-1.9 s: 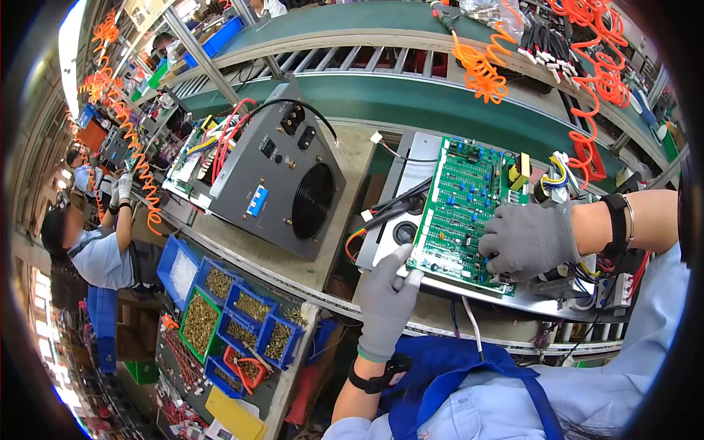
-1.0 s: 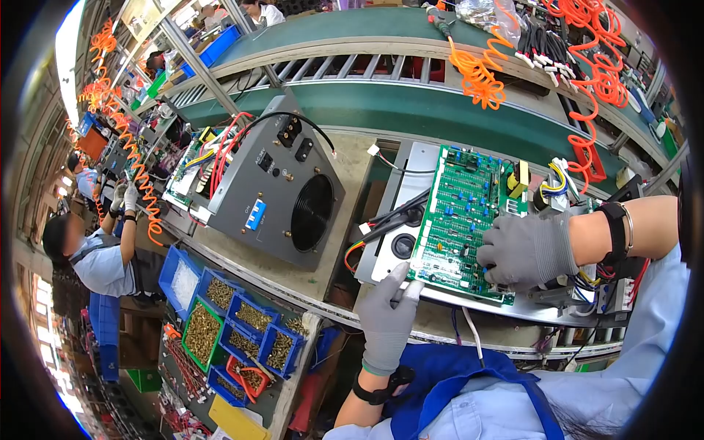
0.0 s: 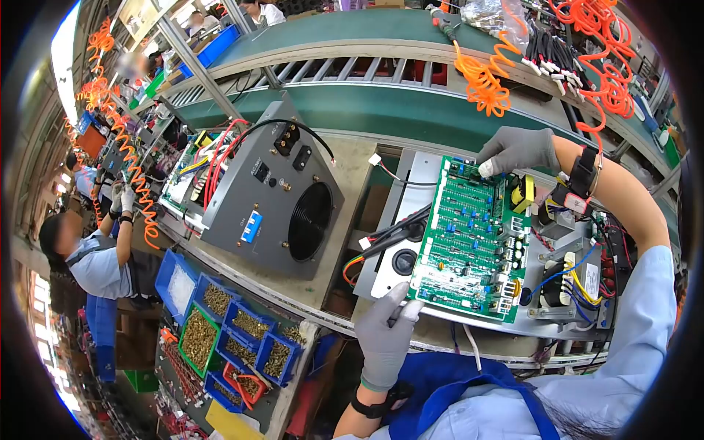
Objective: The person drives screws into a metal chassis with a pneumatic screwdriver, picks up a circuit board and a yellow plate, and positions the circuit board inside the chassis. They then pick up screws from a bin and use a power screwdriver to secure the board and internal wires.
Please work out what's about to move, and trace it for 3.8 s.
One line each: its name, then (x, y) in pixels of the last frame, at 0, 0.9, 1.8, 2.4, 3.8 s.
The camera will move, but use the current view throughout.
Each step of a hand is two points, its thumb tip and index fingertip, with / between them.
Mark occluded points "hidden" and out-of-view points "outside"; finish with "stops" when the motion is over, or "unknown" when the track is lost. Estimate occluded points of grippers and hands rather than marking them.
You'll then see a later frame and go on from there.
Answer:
left hand: (414, 305)/(403, 285) (417, 313)/(407, 295) (488, 317)/(492, 332) (488, 316)/(491, 331) (255, 328)/(253, 319)
right hand: (482, 176)/(481, 169) (479, 176)/(480, 169) (481, 180)/(485, 163) (483, 180)/(490, 167) outside/(347, 422)

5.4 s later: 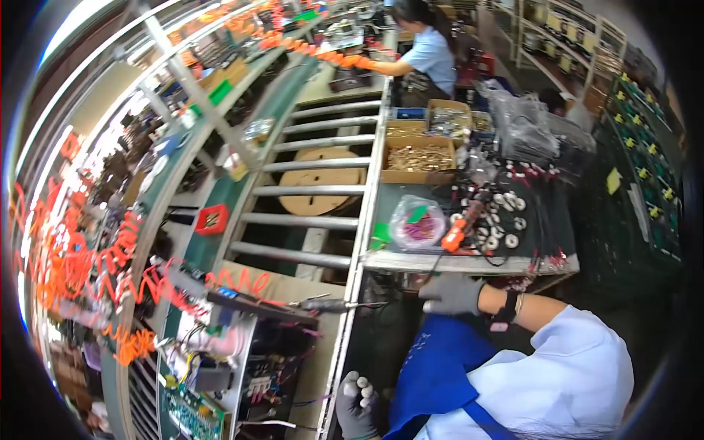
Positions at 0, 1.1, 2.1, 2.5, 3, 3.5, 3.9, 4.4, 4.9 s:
orange power screwdriver: (462, 225) (511, 205) outside outside outside outside hidden hidden hidden
left hand: (350, 383)/(355, 374) (346, 389)/(362, 379) outside outside outside outside outside stops
right hand: (430, 308)/(427, 296) (480, 216)/(471, 205) outside/(149, 435) unknown

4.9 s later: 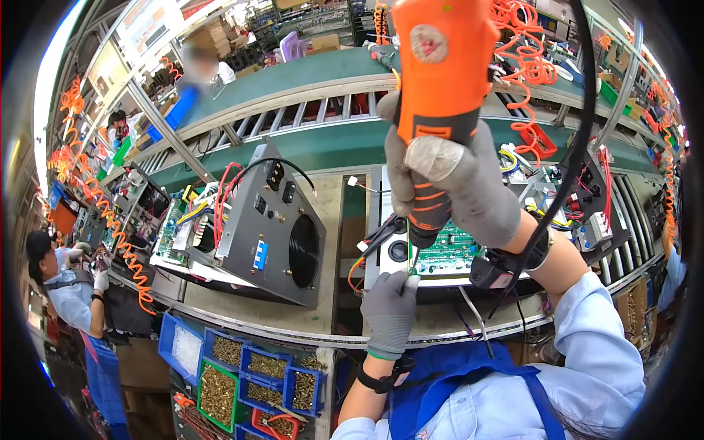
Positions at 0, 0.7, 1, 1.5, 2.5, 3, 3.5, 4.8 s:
orange power screwdriver: (438, 126) (637, 285) (642, 281) (643, 277) (645, 189) (627, 160) (601, 146) (609, 165)
handful of brass screws: hidden (450, 307) (470, 305) (487, 302) hidden hidden hidden (453, 293)
left hand: (414, 278)/(406, 278) (443, 293)/(452, 296) (464, 289)/(472, 290) (478, 284)/(488, 291) (489, 301)/(495, 290) (474, 291)/(487, 293) (467, 295)/(472, 292) (424, 263)/(457, 270)
right hand: (400, 140)/(389, 124) (653, 296)/(663, 218) (654, 306)/(663, 235) (660, 293)/(663, 230) (654, 195)/(623, 146) (634, 178)/(584, 129) (612, 170)/(551, 119) (633, 162)/(594, 101)

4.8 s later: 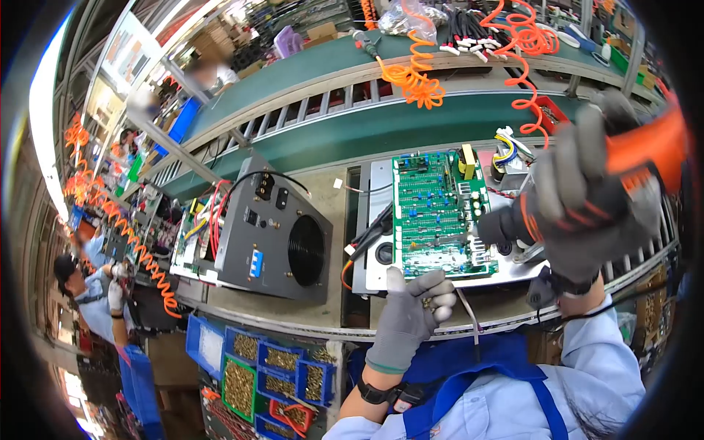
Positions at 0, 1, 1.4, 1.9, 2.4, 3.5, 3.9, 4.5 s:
orange power screwdriver: (605, 181) (339, 95) (367, 85) (363, 128) (377, 204) (373, 102) (358, 85) (321, 101)
handful of brass screws: (429, 304) (333, 276) (335, 266) (352, 249) (343, 255) (332, 261) hidden hidden
left hand: (397, 274)/(437, 279) (327, 256)/(344, 246) (328, 248)/(346, 237) (342, 225)/(369, 222) (334, 228)/(351, 232) (325, 235)/(344, 233) (338, 232)/(358, 226) (340, 238)/(359, 235)
right hand: (642, 181)/(584, 82) (322, 103)/(324, 77) (344, 74)/(349, 55) (357, 95)/(336, 16) (409, 246)/(355, 25) (351, 94)/(363, 67) (339, 78)/(345, 75) (303, 93)/(310, 55)

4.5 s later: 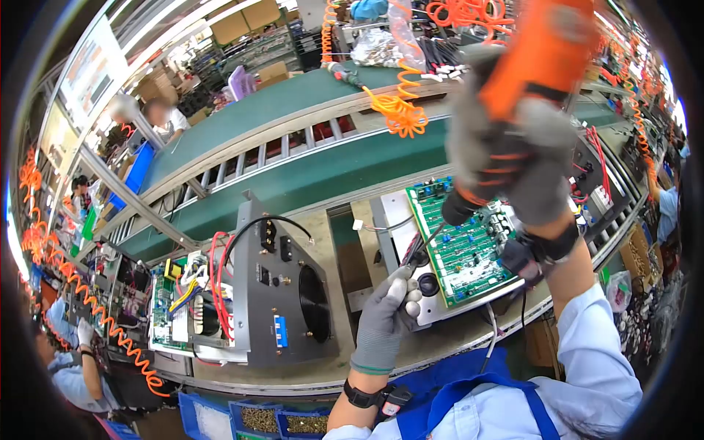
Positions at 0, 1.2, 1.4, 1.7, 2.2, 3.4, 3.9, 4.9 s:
orange power screwdriver: (517, 110) (426, 61) (423, 61) (419, 62) (390, 61) (655, 182) (670, 180) (529, 55)
handful of brass screws: hidden hidden hidden hidden hidden (446, 288) (486, 279) (467, 293)
left hand: (392, 278)/(407, 271) (402, 274)/(406, 251) (402, 273)/(405, 249) (402, 272)/(405, 249) (403, 272)/(405, 250) (436, 268)/(446, 263) (472, 253)/(481, 258) (439, 274)/(466, 265)
right hand: (537, 99)/(466, 58) (405, 59)/(401, 45) (400, 56)/(400, 47) (401, 56)/(394, 48) (371, 58)/(374, 69) (680, 210)/(659, 112) unknown

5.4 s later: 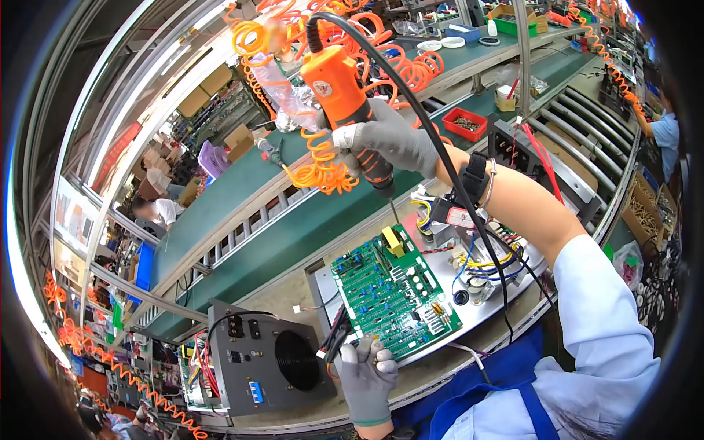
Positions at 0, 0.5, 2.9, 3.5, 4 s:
orange power screwdriver: (351, 118) (323, 118) hidden hidden hidden
handful of brass screws: (370, 362) (338, 378) hidden hidden hidden
left hand: (337, 349)/(366, 339) (311, 367)/(329, 360) outside outside outside
right hand: (336, 138)/(330, 137) (326, 122)/(327, 128) (544, 243)/(542, 240) (555, 223)/(555, 212) (549, 227)/(549, 226)

